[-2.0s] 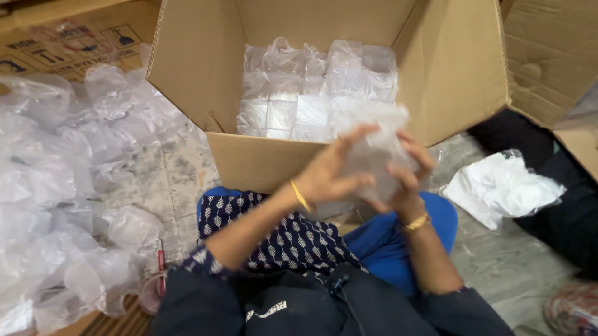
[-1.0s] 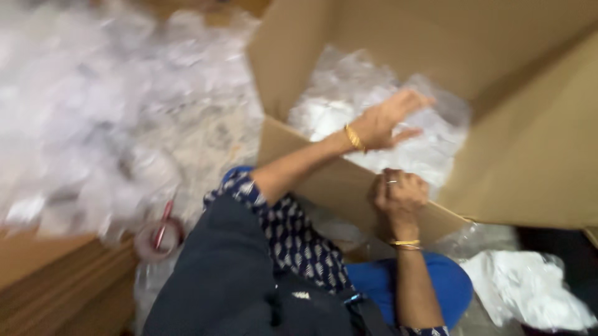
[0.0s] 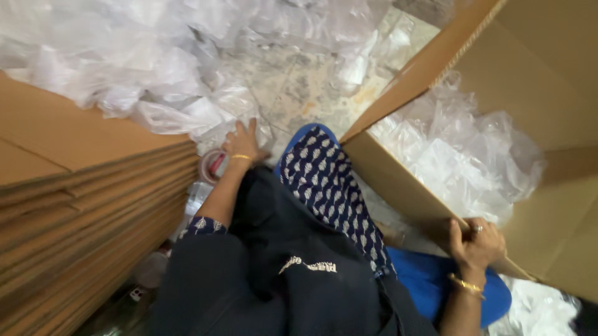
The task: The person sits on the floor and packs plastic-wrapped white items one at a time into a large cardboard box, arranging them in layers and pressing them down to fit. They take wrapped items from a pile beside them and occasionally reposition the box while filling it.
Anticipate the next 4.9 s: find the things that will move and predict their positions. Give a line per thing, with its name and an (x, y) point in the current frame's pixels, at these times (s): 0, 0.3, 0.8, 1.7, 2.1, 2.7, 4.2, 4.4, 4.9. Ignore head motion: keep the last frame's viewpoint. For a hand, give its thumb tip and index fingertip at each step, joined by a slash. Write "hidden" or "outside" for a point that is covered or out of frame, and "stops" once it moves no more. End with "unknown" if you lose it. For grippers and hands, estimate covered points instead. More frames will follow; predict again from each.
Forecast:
large open cardboard box: (486, 149) (522, 140) stops
plastic-wrapped white pack: (241, 117) (270, 119) (445, 158) (479, 127) (492, 115) hidden hidden hidden hidden
plastic-wrapped white pack: hidden (232, 103) (232, 103) (228, 106) (275, 112) (457, 122) hidden hidden hidden
plastic-wrapped white pack: hidden hidden hidden hidden hidden hidden (524, 68) (460, 120) (461, 127)
plastic-wrapped white pack: hidden hidden hidden hidden hidden hidden hidden (376, 17) (368, 39)
left hand: (268, 154)/(252, 118) (287, 144)/(262, 103) (352, 171)/(353, 126) (248, 127)/(223, 92) (291, 137)/(272, 103) (336, 129)/(330, 105) (449, 32)/outside (396, 13)/outside (369, 62)/(369, 13)
right hand: (454, 218)/(464, 224) (449, 212)/(467, 204) (412, 186)/(451, 161) (446, 135)/(472, 115) (431, 156)/(449, 122) (426, 157)/(465, 118) (476, 107)/(526, 72) (418, 147)/(429, 115) (414, 148)/(430, 121)

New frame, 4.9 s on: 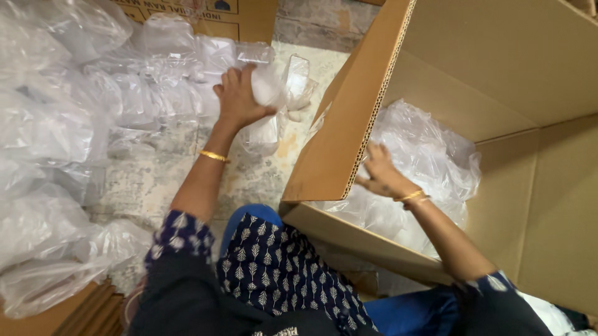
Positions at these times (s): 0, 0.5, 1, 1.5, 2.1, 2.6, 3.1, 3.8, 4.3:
plastic-wrapped white pack: (263, 86) (472, 94) (377, 133) hidden hidden hidden hidden hidden hidden
plastic-wrapped white pack: (260, 133) (260, 133) (261, 130) (451, 119) (394, 107) (396, 123) hidden hidden hidden
plastic-wrapped white pack: hidden (262, 93) (262, 93) (262, 93) (260, 97) (266, 139) (448, 228) hidden hidden
plastic-wrapped white pack: (254, 53) (254, 53) (254, 53) (254, 53) (254, 53) (254, 53) (254, 53) (259, 65) (259, 66)
left hand: (274, 108)/(253, 60) (347, 103)/(335, 33) (277, 139)/(264, 113) (405, 151)/(412, 62) (286, 110)/(280, 76) (273, 159)/(283, 121) (359, 247)/(389, 132) (260, 67)/(262, 39) (258, 82)/(260, 48)
right hand: (352, 179)/(358, 146) (431, 131)/(477, 68) (349, 165)/(355, 140) (444, 173)/(556, 93) (369, 127)/(378, 102) (365, 156)/(381, 124) (430, 200)/(493, 109) (330, 197)/(331, 164) (330, 211)/(329, 184)

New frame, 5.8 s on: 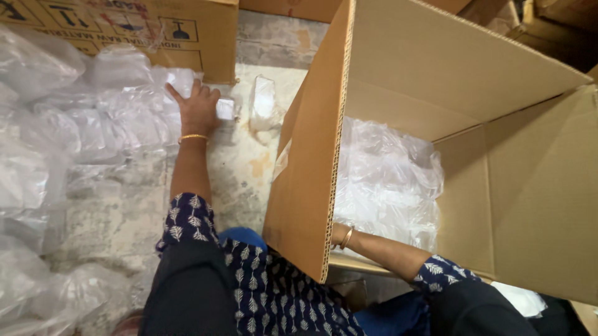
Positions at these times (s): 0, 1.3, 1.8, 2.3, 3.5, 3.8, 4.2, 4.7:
bunch of plastic-wrapped white packs: hidden (159, 117) (159, 117) (159, 117) (184, 181) (176, 272) (400, 184) (394, 195)
white packs in loose clear plastic: hidden (52, 133) (52, 133) (120, 74) (133, 179) (117, 204) (84, 244) hidden
plastic-wrapped white pack: hidden hidden hidden hidden (160, 233) (161, 242) (162, 256) (162, 256)
left hand: (216, 109)/(217, 94) outside outside (145, 75)/(104, 62) (135, 185)/(127, 172) (128, 218)/(82, 205) (78, 256)/(53, 226) unknown
right hand: (308, 242)/(306, 233) (309, 163)/(327, 123) (364, 188)/(382, 168) (191, 127)/(212, 118) (184, 177)/(221, 152) (227, 312)/(218, 235) (427, 213)/(417, 173) (313, 174)/(316, 125)

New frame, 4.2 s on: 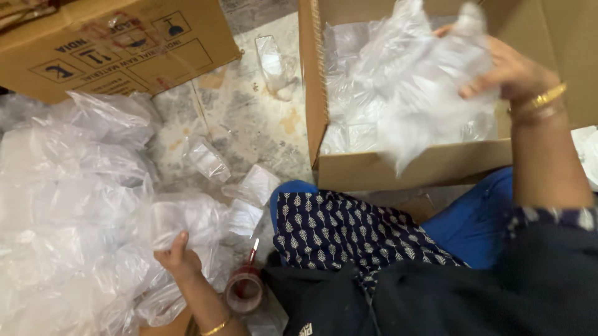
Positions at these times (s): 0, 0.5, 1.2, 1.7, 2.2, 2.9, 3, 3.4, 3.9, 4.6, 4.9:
bunch of plastic-wrapped white packs: (430, 79) (429, 94) (429, 94) (431, 101) hidden hidden hidden hidden hidden hidden hidden
right hand: (467, 96)/(447, 60) (342, 109)/(327, 59) (319, 131)/(316, 109) (418, 135)/(412, 99) (318, 92)/(309, 42) (317, 125)/(312, 86) (335, 143)/(324, 102) (407, 120)/(401, 76) (319, 71)/(305, 38) (317, 118)/(311, 85) (375, 192)/(362, 154)

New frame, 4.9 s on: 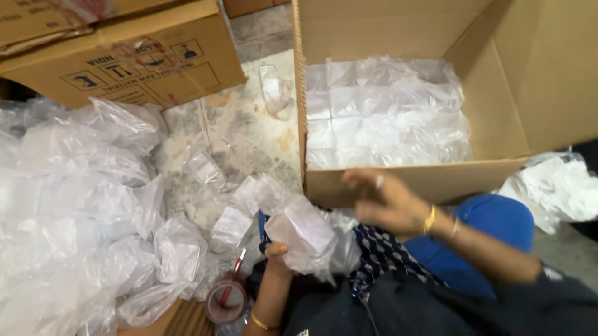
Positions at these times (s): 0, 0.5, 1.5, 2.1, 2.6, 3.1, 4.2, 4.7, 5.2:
narrow plastic-wrapped white pack: (271, 87) (271, 87) (271, 87) (269, 85) (210, 158) (209, 162) (282, 196) (355, 138) (313, 58)
white packs in loose clear plastic: hidden (269, 206) (346, 121) (343, 143) hidden hidden hidden hidden hidden
right hand: (358, 206)/(348, 170) (346, 142)/(349, 126) (347, 120)/(346, 97) (319, 169)/(310, 137) (316, 154)/(310, 130) (319, 138)/(318, 123) (312, 100)/(326, 75) (372, 157)/(353, 105) (310, 53)/(330, 31)

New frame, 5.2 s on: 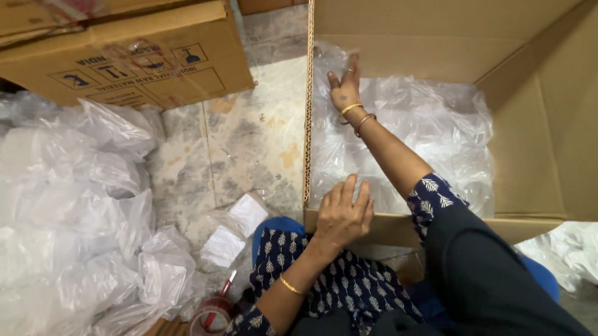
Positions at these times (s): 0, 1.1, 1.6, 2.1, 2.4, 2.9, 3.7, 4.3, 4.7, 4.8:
large open cardboard box: (420, 121) (420, 121) (420, 121) (420, 121) (420, 121) (420, 121) (394, 110) (412, 114) (396, 108) (393, 109)
plastic-wrapped white pack: (222, 246) (222, 246) (220, 232) (338, 211) (383, 158) (365, 179) hidden hidden hidden hidden
plastic-wrapped white pack: (248, 214) (248, 214) (248, 214) (248, 214) (253, 196) (250, 206) (337, 138) (347, 143) stops
clear plastic bag: hidden hidden (593, 196) (593, 196) (593, 196) (593, 196) (593, 196) (593, 196) (532, 184) (527, 182)
left hand: (369, 198)/(363, 179) (309, 213)/(306, 211) (238, 237)/(200, 216) (283, 220)/(248, 189) (263, 209)/(243, 175) (273, 219)/(225, 209) (331, 189)/(322, 177) (323, 187)/(315, 175) (318, 187)/(310, 177) (318, 188)/(308, 177)
right hand: (327, 64)/(351, 41) (312, 143)/(309, 126) (357, 201)/(349, 179) (352, 211)/(354, 175) (371, 158)/(376, 142) (335, 203)/(335, 157) (337, 143)/(342, 119) (575, 179)/(593, 171) (531, 197)/(569, 158) (528, 204)/(554, 171)

